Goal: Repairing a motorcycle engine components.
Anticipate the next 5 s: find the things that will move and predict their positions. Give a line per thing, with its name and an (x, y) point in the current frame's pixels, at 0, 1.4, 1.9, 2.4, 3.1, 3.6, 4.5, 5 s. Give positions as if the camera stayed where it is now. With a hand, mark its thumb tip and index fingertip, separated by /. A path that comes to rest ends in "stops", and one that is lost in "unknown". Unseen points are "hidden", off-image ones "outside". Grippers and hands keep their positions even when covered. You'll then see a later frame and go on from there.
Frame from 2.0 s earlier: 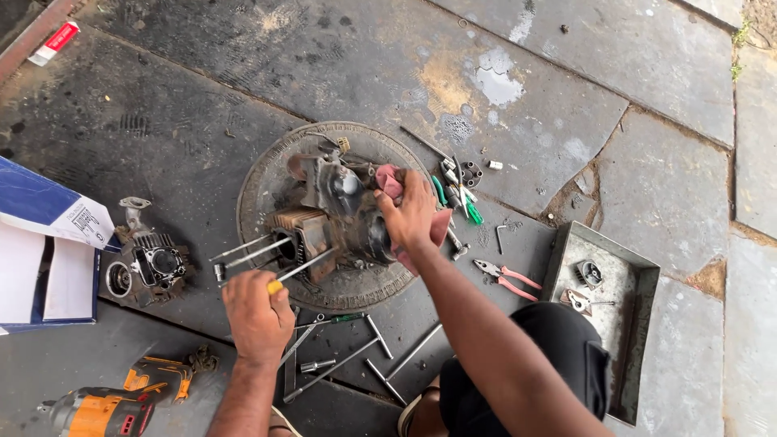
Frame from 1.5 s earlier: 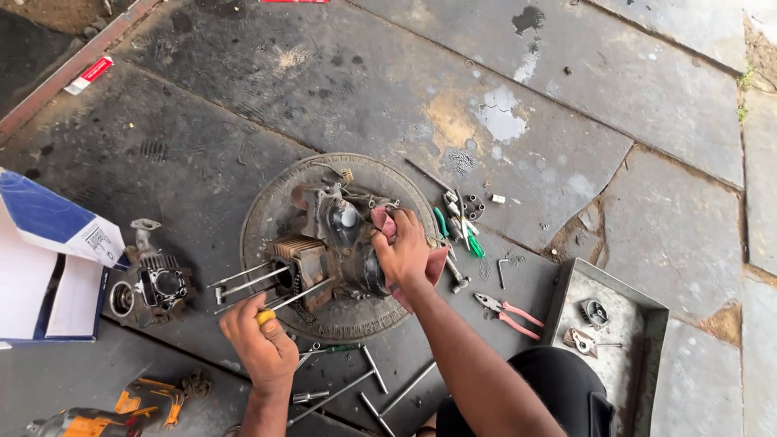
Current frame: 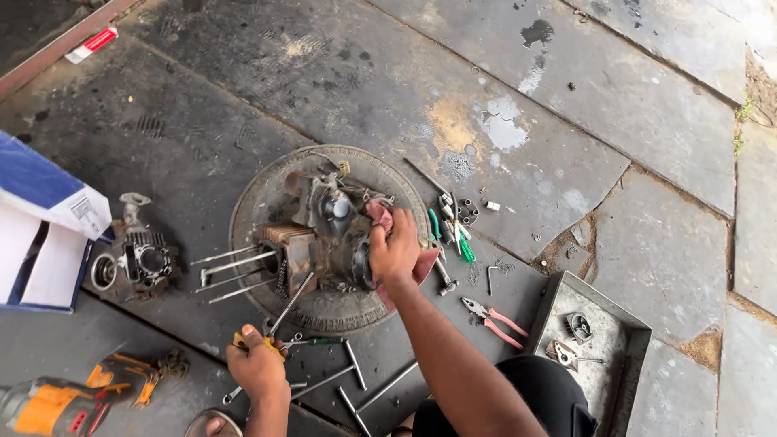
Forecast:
yellow T-handle hex key: (270, 334) (268, 407) (305, 386) stops
red rag: (384, 218) (357, 435) (390, 362) (385, 375) (378, 394) (373, 394) outside outside
long steel T-handle socket wrench: (385, 388) (385, 388) (385, 388) (385, 388) (385, 388) (383, 353) outside (347, 377)
small dark mobile phone: hidden (403, 420) (404, 371) (404, 397) hidden hidden hidden hidden
left hand: (245, 327)/(253, 336) (322, 406)/(312, 402) (397, 378)/(395, 376) (382, 408)/(385, 407) (351, 394)/(349, 385) (374, 408)/(369, 401) (400, 390)/(405, 380) (439, 325)/(443, 324)
right hand: (379, 226)/(388, 211) (378, 394)/(384, 391) (432, 329)/(426, 333) (427, 352)/(428, 355) (406, 421)/(414, 431) (390, 431)/(392, 417) (414, 383)/(403, 377) (433, 336)/(427, 332)

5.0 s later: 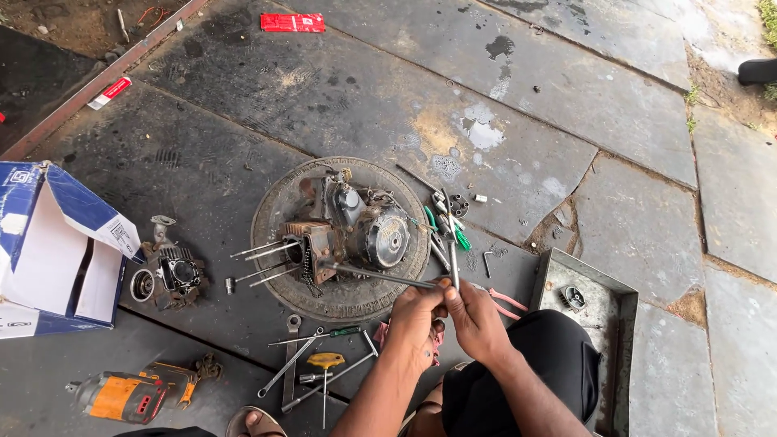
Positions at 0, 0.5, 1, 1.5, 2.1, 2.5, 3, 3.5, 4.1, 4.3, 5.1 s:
long steel T-handle socket wrench: (391, 278) (394, 263) (396, 255) (398, 237) (391, 258) (403, 261) (407, 261) (406, 259) (406, 260) (406, 259) (419, 261)
left hand: (445, 286)/(449, 286) (448, 275)/(453, 277) (418, 272)/(419, 279) (365, 291)/(369, 297) (449, 266)/(445, 263) (497, 238)/(475, 220) (507, 245)/(492, 245) (495, 247)/(488, 245) (495, 251)/(488, 249) (496, 254)/(489, 251) (426, 286)/(432, 288)
right hand: (442, 292)/(436, 295) (452, 275)/(441, 287) (456, 255)/(448, 274) (452, 224)/(449, 246) (461, 270)/(451, 271) (444, 273)/(447, 264) (449, 282)/(460, 271) (456, 287)/(463, 285) (453, 292)/(462, 292) (456, 290)/(463, 292) (466, 264)/(486, 242)

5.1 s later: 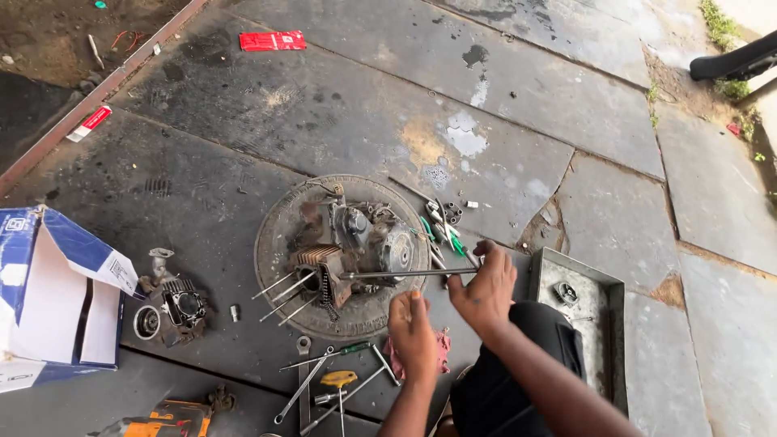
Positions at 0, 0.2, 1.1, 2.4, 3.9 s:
long steel T-handle socket wrench: (413, 273) (413, 271) (408, 290) (397, 287) (348, 371)
left hand: (419, 294)/(425, 296) (421, 294)/(434, 297) (426, 292)/(432, 295) (407, 281)/(417, 288) (273, 367)/(272, 359)
right hand: (457, 270)/(474, 247) (457, 275)/(481, 248) (466, 311)/(477, 309) (523, 237)/(513, 240) (402, 347)/(397, 322)

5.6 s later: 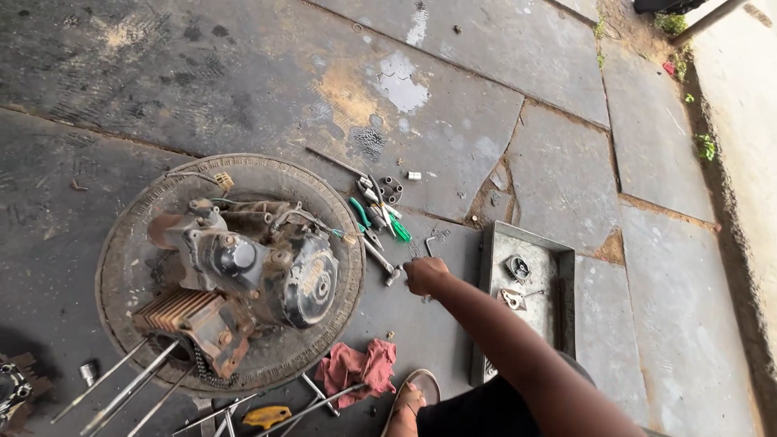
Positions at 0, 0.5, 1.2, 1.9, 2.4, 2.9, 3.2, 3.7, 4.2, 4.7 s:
needle-nose pliers: (374, 197) (373, 206) outside outside outside outside outside outside outside outside
right hand: (405, 287)/(409, 278) (378, 222)/(385, 216) (364, 414)/(352, 398) (305, 348)/(308, 275) (267, 345)/(267, 268) stops

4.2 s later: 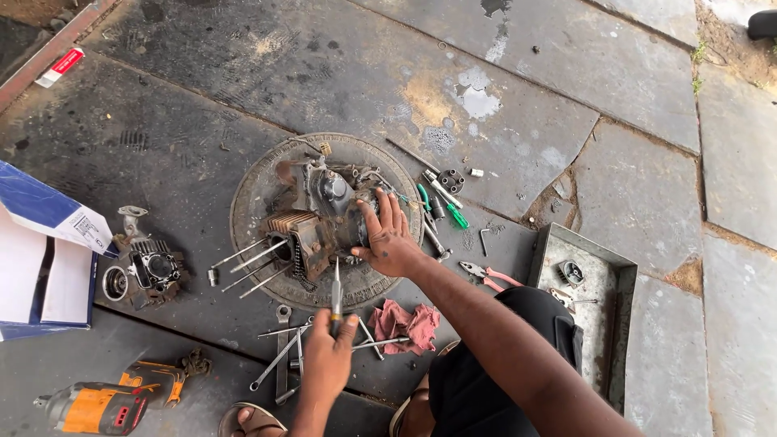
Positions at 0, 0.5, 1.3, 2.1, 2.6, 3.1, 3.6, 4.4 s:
needle-nose pliers: (336, 300) (310, 266) (311, 264) (317, 274) (316, 272) (317, 256) (332, 273) (327, 273)
left hand: (350, 316)/(342, 319) (308, 282)/(304, 297) (303, 278)/(301, 293) (312, 289)/(311, 298) (311, 289)/(313, 293) (311, 270)/(303, 282) (331, 295)/(319, 294) (330, 292)/(331, 299)

